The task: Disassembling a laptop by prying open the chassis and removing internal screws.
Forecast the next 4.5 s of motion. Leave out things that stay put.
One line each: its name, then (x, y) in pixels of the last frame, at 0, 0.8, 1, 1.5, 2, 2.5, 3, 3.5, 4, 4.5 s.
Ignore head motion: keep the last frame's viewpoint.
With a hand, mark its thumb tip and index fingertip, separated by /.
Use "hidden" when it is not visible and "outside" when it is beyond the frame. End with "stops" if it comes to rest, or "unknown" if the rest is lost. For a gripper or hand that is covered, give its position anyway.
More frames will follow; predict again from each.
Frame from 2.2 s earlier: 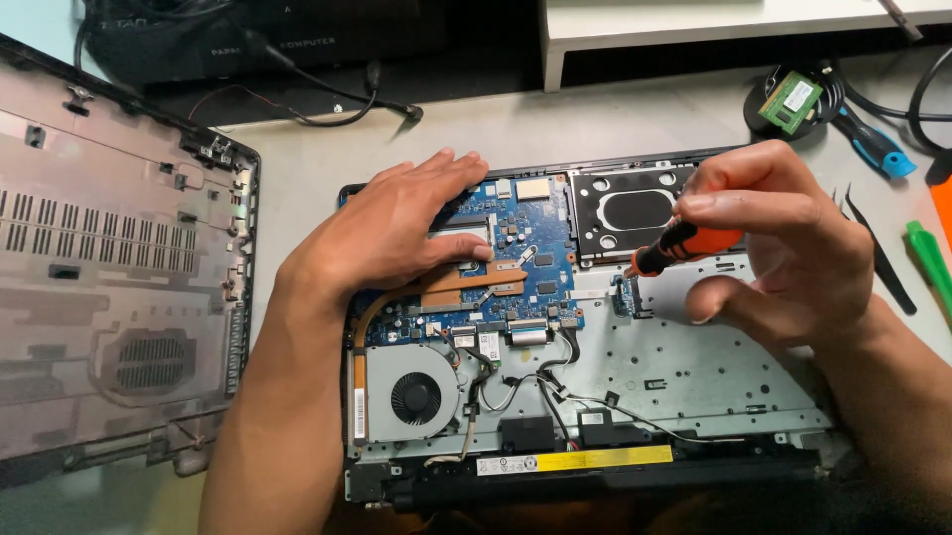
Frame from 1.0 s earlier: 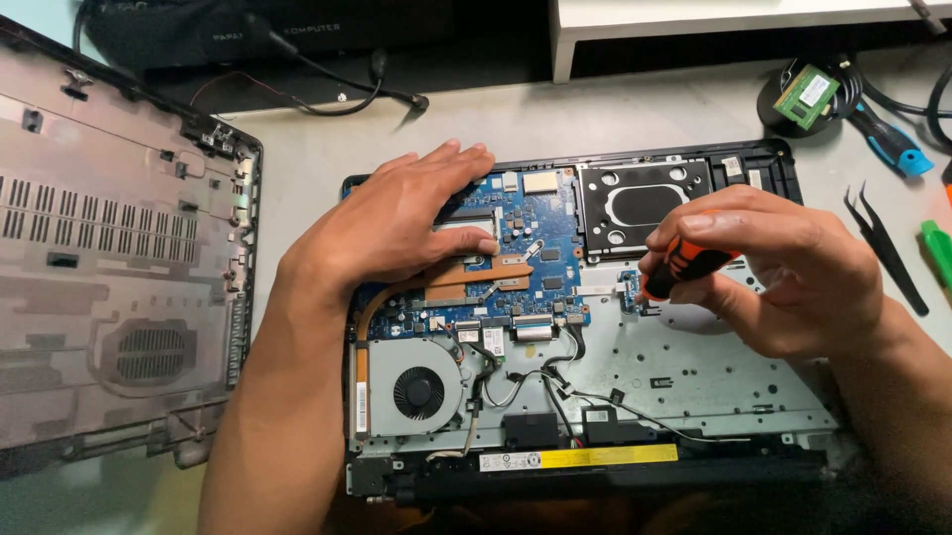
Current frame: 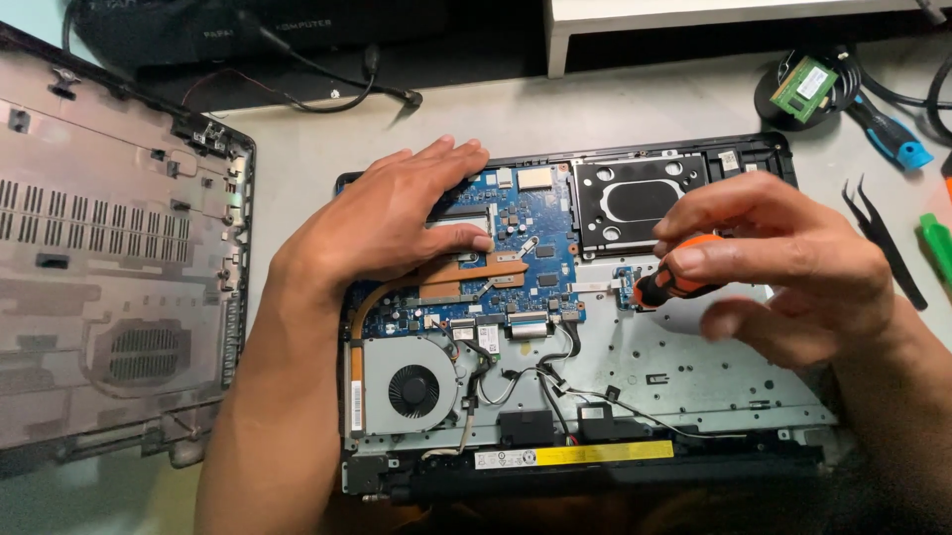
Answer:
orange and black screwdriver: (677, 275) (680, 279) (675, 285) (681, 283) (677, 288) (686, 291) (709, 241) outside outside outside
small metal screwdriver bit: hidden hidden hidden hidden hidden hidden (634, 294) outside hidden hidden
left hand: (483, 250)/(482, 158) (483, 252)/(480, 163) (482, 251)/(479, 164) (484, 255)/(480, 163) (484, 256)/(481, 167) (483, 256)/(482, 165) (481, 255)/(478, 165) (495, 236)/(498, 149) (502, 238)/(505, 152) (487, 241)/(488, 156)
right hand: (705, 328)/(685, 269) (675, 319)/(689, 280) (683, 336)/(688, 300) (680, 343)/(690, 283) (670, 339)/(683, 294) (734, 303)/(699, 282) (675, 289)/(752, 191) outside outside outside

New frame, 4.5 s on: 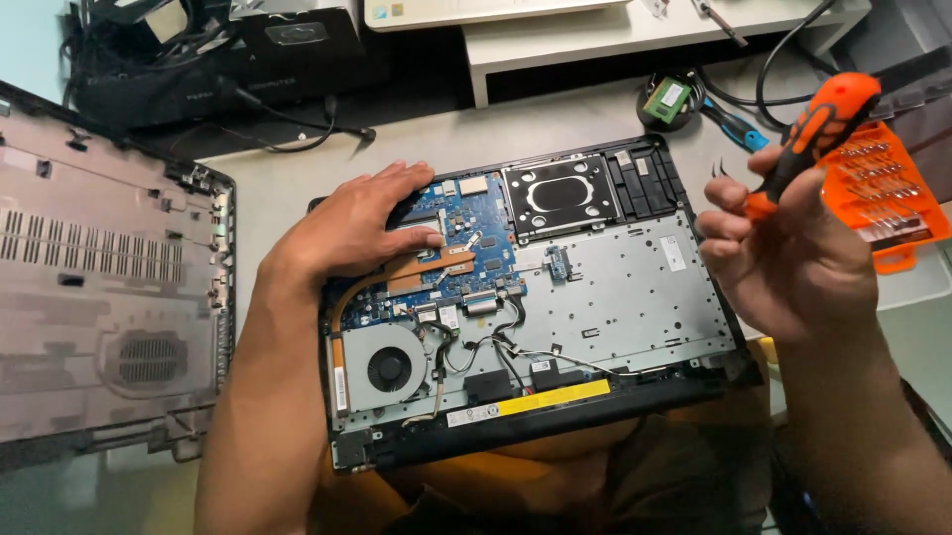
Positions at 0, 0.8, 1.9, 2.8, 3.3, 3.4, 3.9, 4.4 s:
orange and black screwdriver: (803, 146) outside outside (876, 200) (847, 170) (860, 168) (880, 190) (882, 199)
left hand: (433, 241)/(427, 174) (538, 301)/(537, 220) (884, 512)/(889, 511) (789, 360)/(772, 322) (675, 460)/(662, 427) (668, 465)/(654, 428) (621, 475)/(608, 447) (611, 471)/(599, 444)
right hand: (816, 181)/(766, 152) (924, 513)/(887, 455) outside (891, 239)/(907, 243) (875, 203)/(894, 207) (906, 198)/(912, 201) (919, 225)/(884, 219) (916, 237)/(919, 238)

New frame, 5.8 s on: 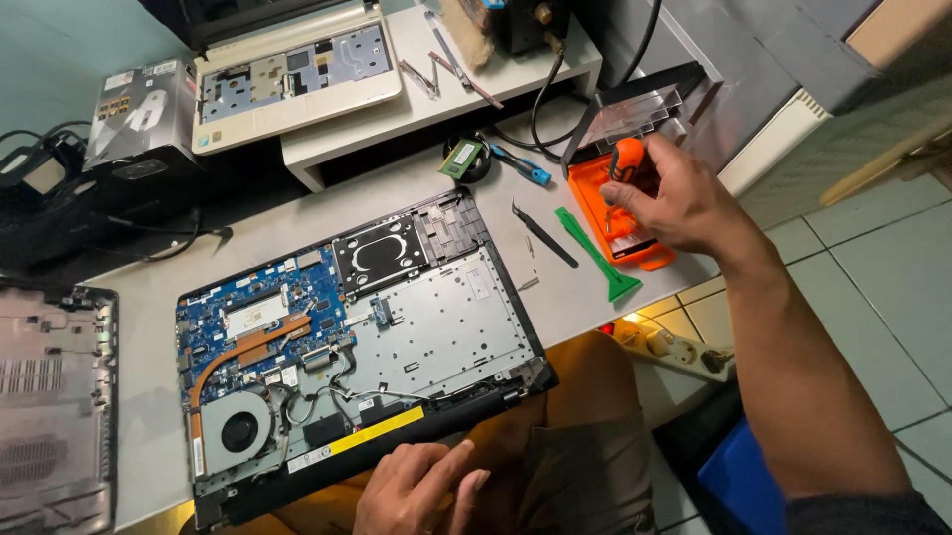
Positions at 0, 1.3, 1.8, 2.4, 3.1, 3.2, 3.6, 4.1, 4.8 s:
orange and black screwdriver: (623, 166) (607, 201) (609, 174) (550, 430) (505, 447) (501, 453) (496, 467) (372, 234) (346, 253)
small metal screwdriver bit: hidden hidden hidden hidden (416, 516) (414, 516) (420, 510) (362, 307) (337, 305)
left hand: (478, 476)/(469, 453) (478, 479)/(471, 455) (473, 479)/(467, 452) (505, 487)/(494, 462) outside/(405, 522) outside/(403, 523) outside/(405, 515) (264, 366)/(249, 346) (269, 329)/(278, 262)
right hand: (613, 194)/(630, 180) (622, 218)/(623, 205) (622, 204)/(623, 188) (517, 463)/(524, 436) (525, 450)/(518, 406) (522, 458)/(512, 414) (502, 486)/(516, 418) (369, 241)/(362, 188) (360, 280)/(339, 219)

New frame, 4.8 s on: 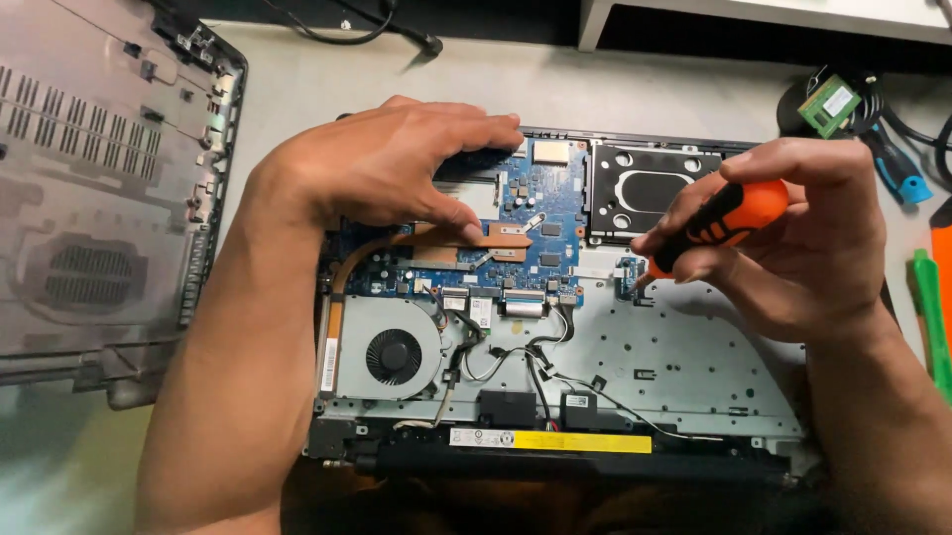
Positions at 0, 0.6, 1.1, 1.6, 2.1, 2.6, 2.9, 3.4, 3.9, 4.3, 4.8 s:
orange and black screwdriver: (707, 227) (715, 284) (697, 288) (717, 289) (708, 290) (718, 307) (696, 303) (664, 303) (695, 303) (710, 289) (704, 312)
small metal screwdriver bit: (632, 293) (636, 297) (629, 299) (633, 302) (634, 306) (640, 311) (642, 308) (642, 307) (642, 307) (639, 316) hidden
left hand: (463, 231)/(515, 136) (466, 237)/(516, 137) (461, 235)/(514, 137) (460, 234)/(514, 143) (467, 245)/(515, 146) (475, 254)/(517, 155) (485, 253)/(521, 158) (477, 240)/(519, 149) (481, 230)/(523, 146) (478, 231)/(518, 145) (484, 224)/(514, 149)
right hand: (690, 276)/(749, 170) (727, 355)/(733, 249) (730, 367)/(736, 259) (735, 333)/(771, 271) (755, 337)/(751, 287) (732, 317)/(701, 306) (707, 303)/(716, 311) (699, 323)/(758, 348) (739, 315)/(705, 286) (694, 334)/(720, 250) (702, 384)/(746, 318)

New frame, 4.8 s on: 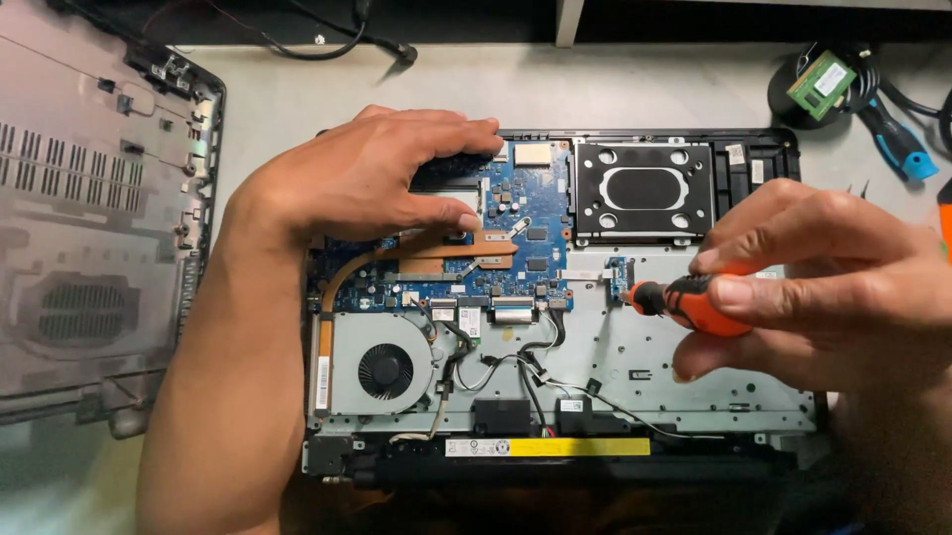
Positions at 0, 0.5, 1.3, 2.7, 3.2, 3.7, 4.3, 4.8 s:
orange and black screwdriver: (690, 300) (680, 301) (698, 293) (815, 195) (674, 273) (647, 279) (604, 254) (687, 158)
small metal screwdriver bit: hidden hidden (619, 304) (715, 276) hidden hidden hidden hidden
left hand: (466, 221)/(494, 141) (466, 221)/(488, 144) (465, 221)/(489, 147) (462, 217)/(489, 149) (460, 224)/(488, 151) (457, 204)/(494, 127) (431, 201)/(460, 141) (420, 200)/(447, 140)
right hand: (692, 373)/(731, 305) (688, 347)/(703, 311) (698, 364)/(756, 303) (811, 204)/(805, 161) (691, 324)/(629, 314) (662, 318)/(615, 289) (669, 265)/(649, 217) (759, 202)/(776, 140)

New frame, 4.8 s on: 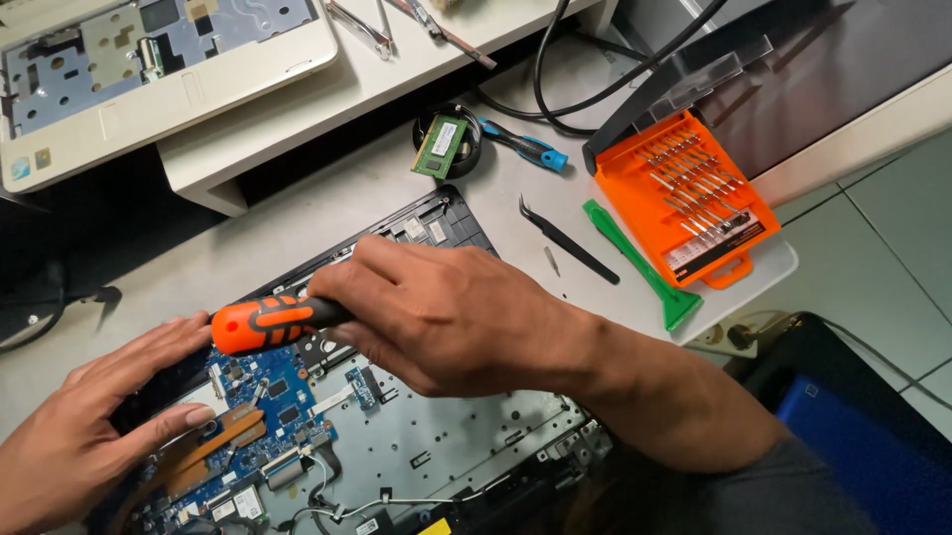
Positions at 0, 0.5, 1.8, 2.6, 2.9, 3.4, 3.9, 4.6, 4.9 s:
orange and black screwdriver: (290, 318) (472, 256) (545, 298) stops
small metal screwdriver bit: hidden hidden hidden (702, 196) (737, 193) (574, 290) (398, 394) stops
left hand: (200, 419)/(209, 350) (194, 413)/(206, 344) (193, 416)/(208, 342) (193, 418)/(206, 348) (193, 402)/(201, 325) (205, 407)/(200, 335) (203, 421)/(201, 347) stops
right hand: (350, 323)/(321, 282) (487, 288)/(476, 242) (754, 195)/(751, 181) (715, 203)/(722, 184) (764, 210)/(736, 159) (399, 308)/(412, 299) (434, 393)/(404, 387) (443, 389)/(412, 371) (437, 390)/(404, 375)

